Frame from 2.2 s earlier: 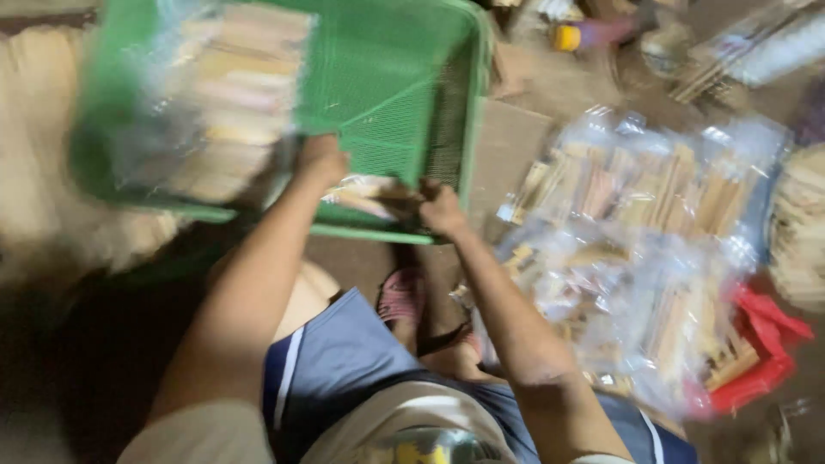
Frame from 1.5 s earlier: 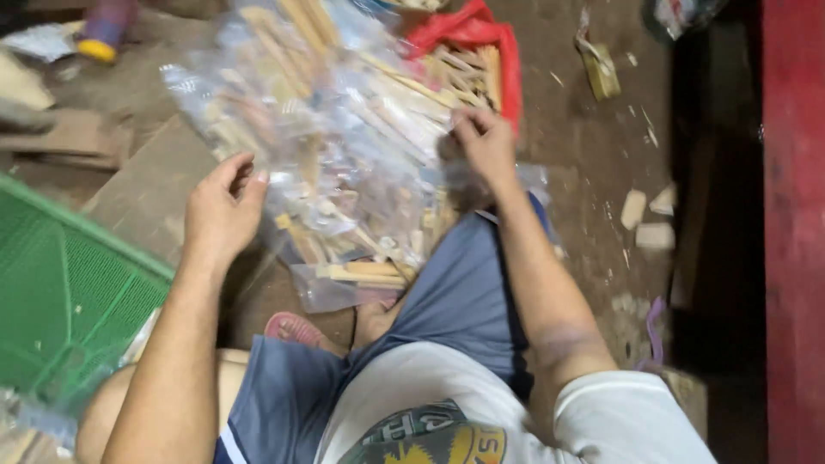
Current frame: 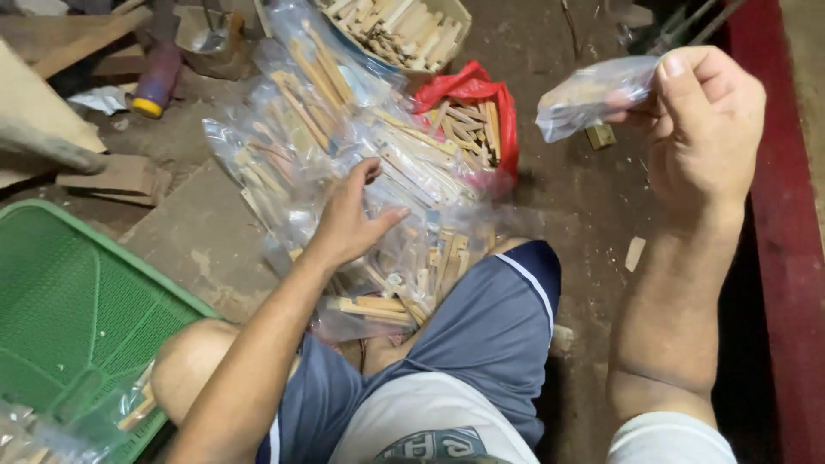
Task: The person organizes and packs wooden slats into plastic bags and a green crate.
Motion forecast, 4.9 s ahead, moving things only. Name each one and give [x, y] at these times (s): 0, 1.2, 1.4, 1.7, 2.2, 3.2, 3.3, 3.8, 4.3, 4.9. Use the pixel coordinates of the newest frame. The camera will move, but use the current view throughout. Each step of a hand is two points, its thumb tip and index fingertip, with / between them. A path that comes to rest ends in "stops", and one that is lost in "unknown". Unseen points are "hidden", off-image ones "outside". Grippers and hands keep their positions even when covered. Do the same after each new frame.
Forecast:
clear plastic bag of drilled wooden slats: [597, 97] [362, 179] [361, 185] [357, 188] [351, 200] [364, 231] [361, 231] [366, 237] [375, 219] [376, 219]
left hand: [398, 215]/[376, 160] [365, 203]/[348, 190] [365, 207]/[357, 185] [356, 209]/[358, 190] [349, 210]/[346, 206] [364, 232]/[348, 218] [348, 214]/[342, 221] [354, 226]/[355, 224] [357, 198]/[360, 177] [358, 228]/[361, 218]
right hand: [670, 66]/[659, 77] [365, 158]/[371, 138] [366, 130]/[364, 112] [385, 129]/[388, 111] [383, 163]/[395, 145] [372, 236]/[387, 218] [376, 237]/[393, 222] [381, 239]/[393, 229] [399, 215]/[426, 209] [374, 190]/[388, 190]

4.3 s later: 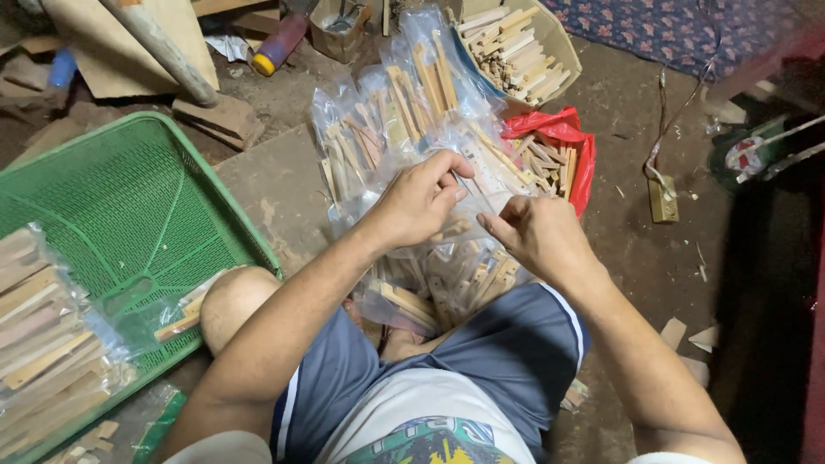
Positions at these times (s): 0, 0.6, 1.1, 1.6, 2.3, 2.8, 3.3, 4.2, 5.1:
clear plastic bag of drilled wooden slats: [463, 219] [464, 219] [454, 215] [459, 195] [461, 189] [462, 190] [462, 184] [456, 176] [443, 183]
left hand: [458, 194]/[467, 177] [452, 221]/[453, 214] [438, 188]/[416, 168] [451, 171]/[456, 171] [440, 166]/[444, 165] [450, 178]/[450, 179] [448, 157]/[454, 159] [442, 155]/[444, 156] [439, 149]/[438, 156]
right hand: [484, 222]/[507, 225] [468, 193]/[478, 197] [465, 180]/[474, 185] [465, 212]/[543, 164] [432, 214]/[456, 201] [481, 178]/[500, 151] [575, 151]/[570, 157] [532, 200]/[535, 201] [505, 139]/[508, 131]

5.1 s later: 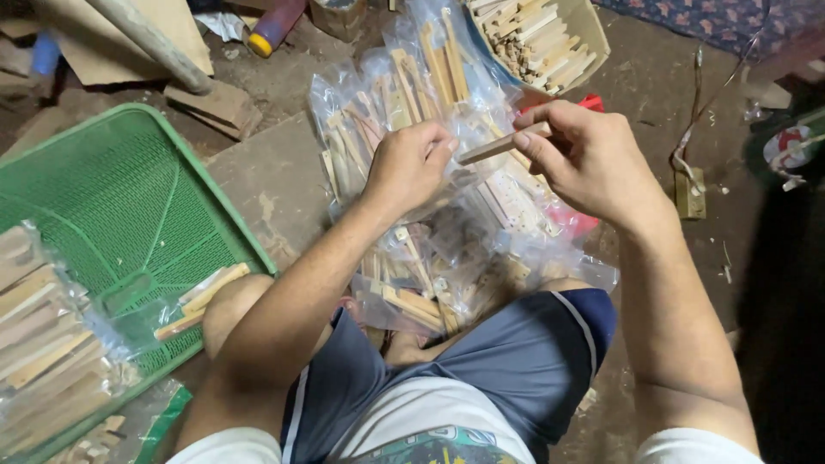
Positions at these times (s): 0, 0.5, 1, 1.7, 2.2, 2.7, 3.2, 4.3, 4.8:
clear plastic bag of drilled wooden slats: [451, 183] [444, 185] [454, 176] [448, 176] [450, 173] [446, 174] [427, 179] [433, 165] [458, 145]
brown wooden slat: [500, 146] [453, 149] hidden hidden hidden hidden hidden hidden hidden
pale wooden slat with holes: hidden hidden hidden hidden [593, 162] [592, 135] [431, 154] hidden hidden
left hand: [448, 146]/[447, 153] [444, 145]/[453, 145] [435, 145]/[441, 143] [432, 151]/[439, 150] [431, 149]/[436, 150] [434, 145]/[437, 144] [424, 142]/[429, 138] [406, 138]/[410, 136] [428, 129]/[432, 125]
right hand: [522, 141]/[525, 132] [447, 160]/[452, 157] [563, 117]/[559, 108] [584, 191]/[599, 188] [593, 190]/[596, 195] [637, 147]/[634, 141] [431, 161]/[434, 156] [412, 201]/[416, 184] [506, 107]/[494, 121]

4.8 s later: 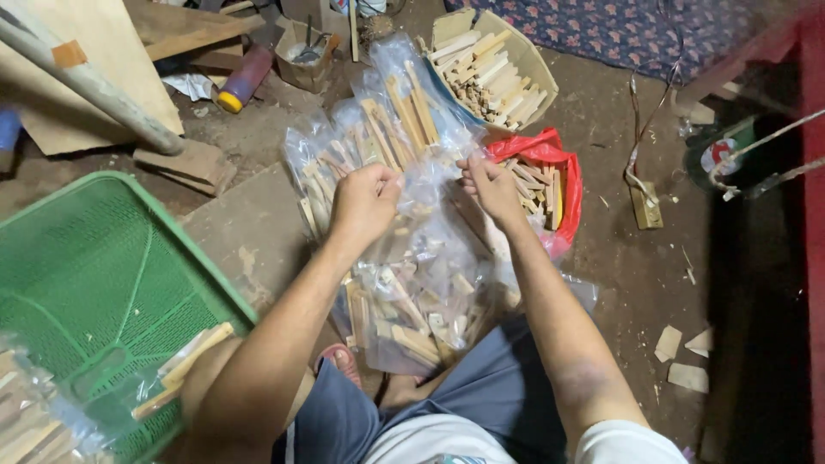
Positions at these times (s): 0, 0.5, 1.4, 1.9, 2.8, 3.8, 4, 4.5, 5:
clear plastic bag of drilled wooden slats: [428, 200] [429, 176] [405, 210] [405, 221] [434, 160] [414, 200] [410, 206] [406, 199] [404, 171]
short wooden slat: hidden [469, 97] [427, 182] hidden hidden hidden hidden hidden hidden
short wooden slat: hidden hidden hidden hidden [470, 92] [431, 173] [413, 180] hidden hidden
left hand: [399, 189]/[402, 185] [409, 163]/[414, 160] [392, 178]/[399, 173] [403, 185]/[409, 184] [419, 135]/[426, 132] [409, 167]/[415, 162] [407, 172]/[415, 167] [387, 176]/[394, 171] [405, 231]/[376, 171]
right hand: [469, 160]/[460, 172] [462, 92]/[475, 111] [453, 173]/[455, 166] [417, 198]/[426, 198] [466, 87]/[474, 102] [456, 170]/[458, 161] [420, 190]/[418, 181] [406, 228]/[421, 160] [420, 148]/[426, 162]

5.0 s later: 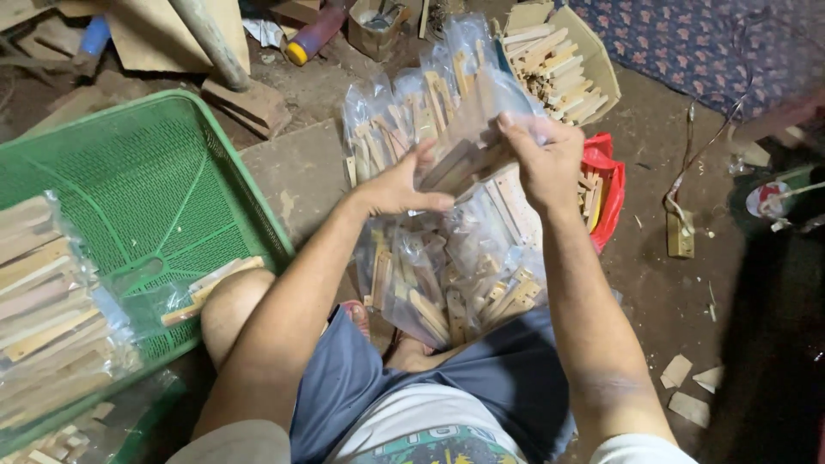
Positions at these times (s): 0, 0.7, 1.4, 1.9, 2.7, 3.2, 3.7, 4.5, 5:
clear plastic bag of drilled wooden slats: [467, 144] [481, 115] [471, 133] [452, 161] [425, 190] [416, 211] [310, 198] [167, 268] [194, 267]
left hand: [455, 203]/[434, 143] [470, 214]/[473, 187] [455, 232]/[446, 192] [445, 256]/[436, 210] [418, 257]/[411, 218] [410, 274]/[409, 239] [334, 230]/[323, 222] [95, 280]/[89, 279] [149, 274]/[127, 284]
right hand: [492, 122]/[495, 136] [504, 146]/[550, 47] [442, 203]/[469, 166] [433, 217]/[457, 202] [445, 204]/[449, 199] [436, 159]/[440, 159] [383, 189]/[374, 164] [218, 257]/[231, 256] [226, 245]/[229, 242]

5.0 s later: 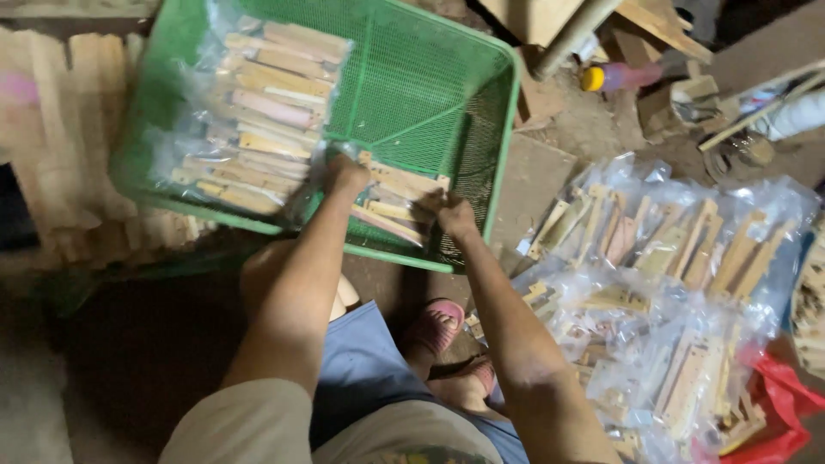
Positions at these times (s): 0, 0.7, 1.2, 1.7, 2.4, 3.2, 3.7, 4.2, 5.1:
clear plastic bag of drilled wooden slats: [397, 184] [473, 237] stops
clear plastic bag of wooden pieces: hidden [631, 346] [736, 381] outside [746, 387] outside outside outside [821, 451]
left hand: [368, 164]/[346, 156] [641, 286]/[628, 267] [714, 357]/[706, 343] [726, 377]/[716, 354] [715, 410]/[732, 389] [706, 453]/[727, 398] [727, 456]/[724, 426] [716, 414]/[737, 386] outside/[815, 388]
right hand: [439, 194]/[440, 191] [637, 339]/[643, 332] [763, 366]/[791, 366] outside outside outside outside outside outside

